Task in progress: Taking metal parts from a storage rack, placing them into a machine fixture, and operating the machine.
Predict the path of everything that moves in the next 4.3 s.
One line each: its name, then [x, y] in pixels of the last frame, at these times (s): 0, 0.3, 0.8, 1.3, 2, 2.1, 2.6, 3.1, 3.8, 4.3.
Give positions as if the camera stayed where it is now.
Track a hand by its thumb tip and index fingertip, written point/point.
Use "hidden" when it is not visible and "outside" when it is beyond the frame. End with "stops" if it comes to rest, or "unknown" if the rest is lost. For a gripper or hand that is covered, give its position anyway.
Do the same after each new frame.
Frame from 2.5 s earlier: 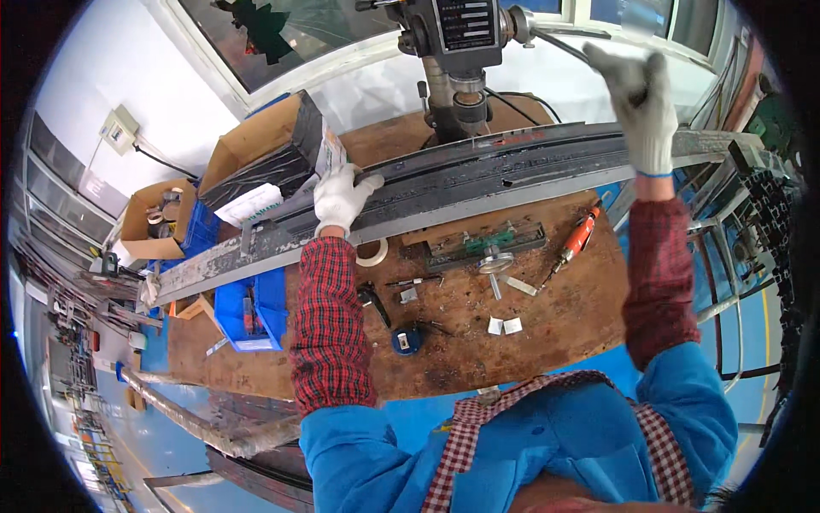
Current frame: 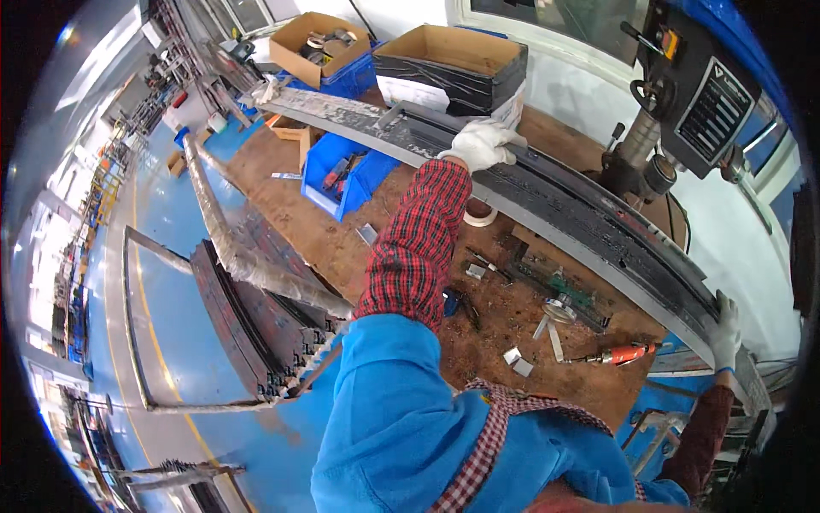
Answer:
long dark metal profile: [592, 203] [598, 203] [595, 199] [597, 208] [598, 203] [596, 204] [596, 206] [598, 226] [606, 232] [604, 257]
drill press feed lever: [756, 203] [756, 203] [756, 203] [756, 203] [756, 203] [756, 203] [743, 170] [727, 138] hidden hidden
left hand: [508, 160]/[517, 144] [523, 172]/[532, 156] [513, 163]/[520, 148] [505, 165]/[516, 150] [510, 161]/[517, 142] [504, 157]/[509, 138] [500, 154]/[509, 136] [483, 161]/[490, 144] [478, 161]/[487, 142] [473, 179]/[476, 157]
right hand: [712, 321]/[719, 295] [720, 322]/[725, 309] [716, 314]/[718, 305] [706, 282]/[705, 286] [716, 301]/[717, 296] [720, 298]/[719, 295] [710, 326]/[719, 303] unknown

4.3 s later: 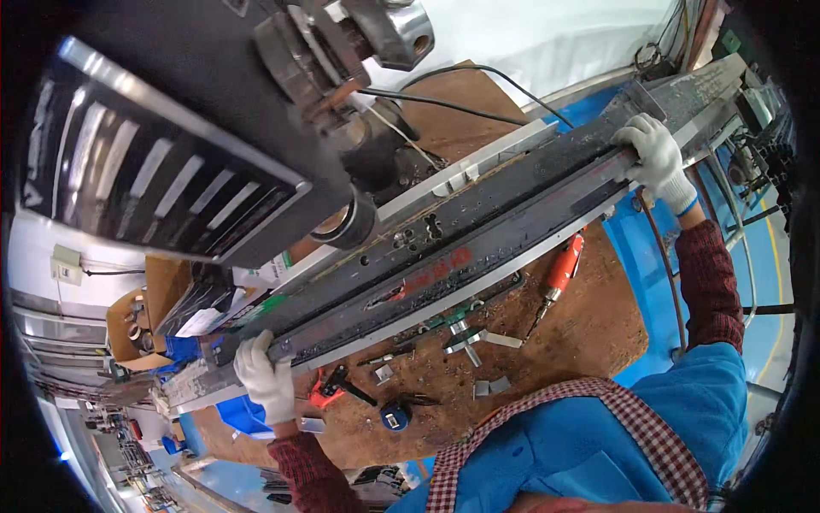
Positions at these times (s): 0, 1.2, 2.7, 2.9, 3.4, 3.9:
long dark metal profile: [433, 277] [403, 238] [404, 208] [396, 209] [405, 223] [407, 212]
drill press feed lever: hidden hidden [519, 91] [510, 105] [500, 80] [485, 64]
left hand: [288, 351]/[267, 336] [282, 323]/[263, 307] [282, 299]/[262, 295] [282, 301]/[263, 297] [284, 308]/[264, 299] [283, 301]/[264, 292]
right hand: [625, 175]/[619, 136] [608, 139]/[590, 103] [738, 115]/[660, 103] [623, 165]/[588, 150] [521, 157]/[525, 161] [501, 127]/[513, 123]

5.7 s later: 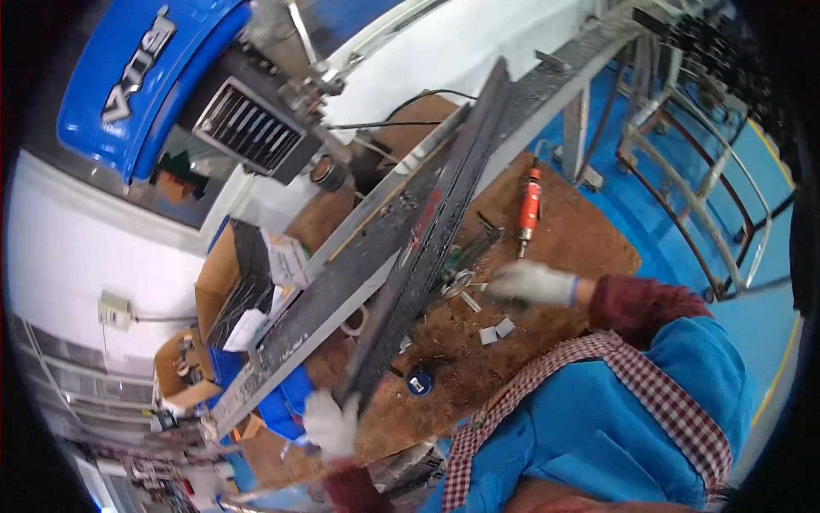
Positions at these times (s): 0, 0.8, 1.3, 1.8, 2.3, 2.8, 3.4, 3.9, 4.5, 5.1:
long dark metal profile: [429, 231] [638, 115] hidden hidden hidden hidden hidden hidden hidden hidden
left hand: [352, 398]/[329, 398] [463, 401]/[436, 368] [732, 254]/[742, 181] unknown
right hand: [506, 303]/[493, 296] [616, 297]/[609, 299] unknown

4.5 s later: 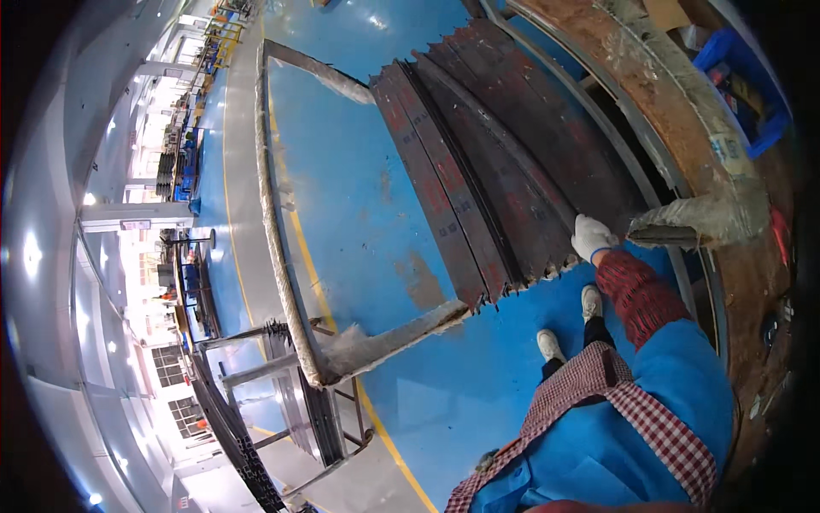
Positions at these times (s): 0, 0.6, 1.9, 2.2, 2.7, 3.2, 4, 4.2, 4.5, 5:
long dark metal profile: [502, 131] [577, 393] hidden hidden hidden hidden hidden hidden hidden hidden
left hand: [489, 445]/[490, 442] [524, 265]/[530, 236] unknown
right hand: [578, 240]/[585, 231] [640, 482]/[651, 478] outside unknown

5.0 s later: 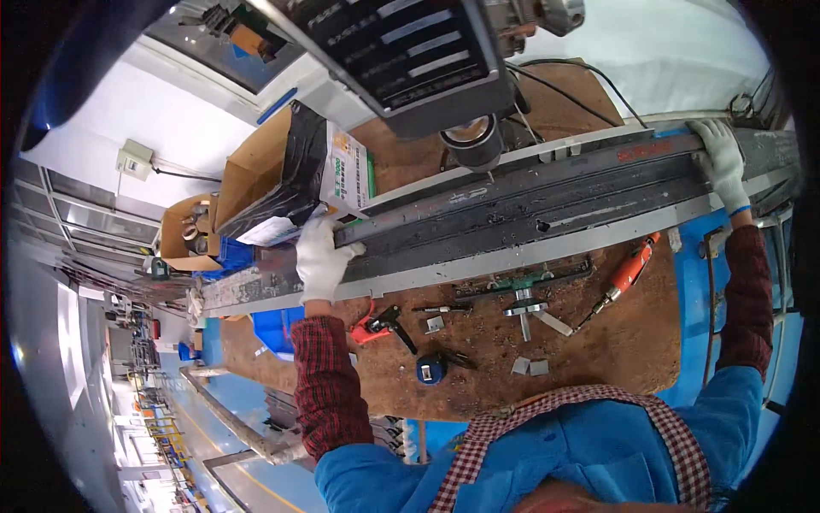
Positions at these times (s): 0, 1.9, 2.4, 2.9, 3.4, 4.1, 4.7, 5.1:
long dark metal profile: [502, 199] [505, 171] [497, 184] stops
drill press feed lever: hidden [642, 47] [623, 72] [606, 66] [636, 57] [620, 68] [578, 56] [619, 75]
left hand: [356, 248]/[337, 225] [364, 226]/[347, 211] [361, 234]/[345, 222] [362, 227]/[347, 215] [361, 229]/[346, 216] [414, 177]/[404, 184] stops
right hand: [702, 153]/[691, 119] [746, 168]/[726, 118] [632, 149]/[630, 153] [610, 121]/[611, 118] [681, 135]/[689, 127] [649, 143]/[651, 131] [573, 102]/[573, 102] [634, 159]/[637, 149]

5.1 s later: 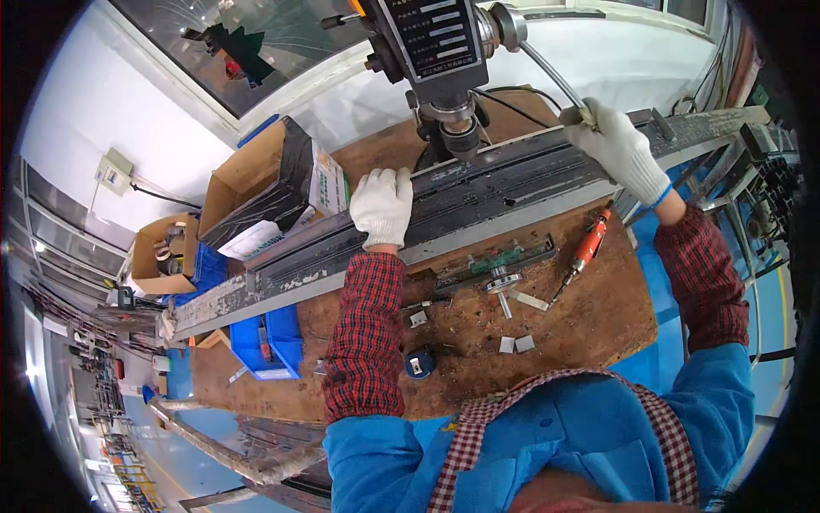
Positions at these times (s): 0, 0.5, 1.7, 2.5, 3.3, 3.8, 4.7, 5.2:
long dark metal profile: [469, 172] [469, 174] [479, 177] [473, 175] [467, 175] [462, 170] [604, 130] [470, 169]
drill press feed lever: [553, 76] [542, 76] hidden hidden [552, 17] [589, 9] [569, 17] [559, 22]
left hand: [402, 173]/[393, 184] [408, 176]/[399, 188] [384, 216]/[367, 199] [392, 216]/[375, 200] [392, 217]/[376, 204] [373, 208]/[352, 174] [386, 204]/[375, 181] [392, 203]/[377, 189]
right hand: [571, 130]/[573, 126] [551, 123]/[556, 121] outside outside outside outside outside [641, 11]/[622, 3]

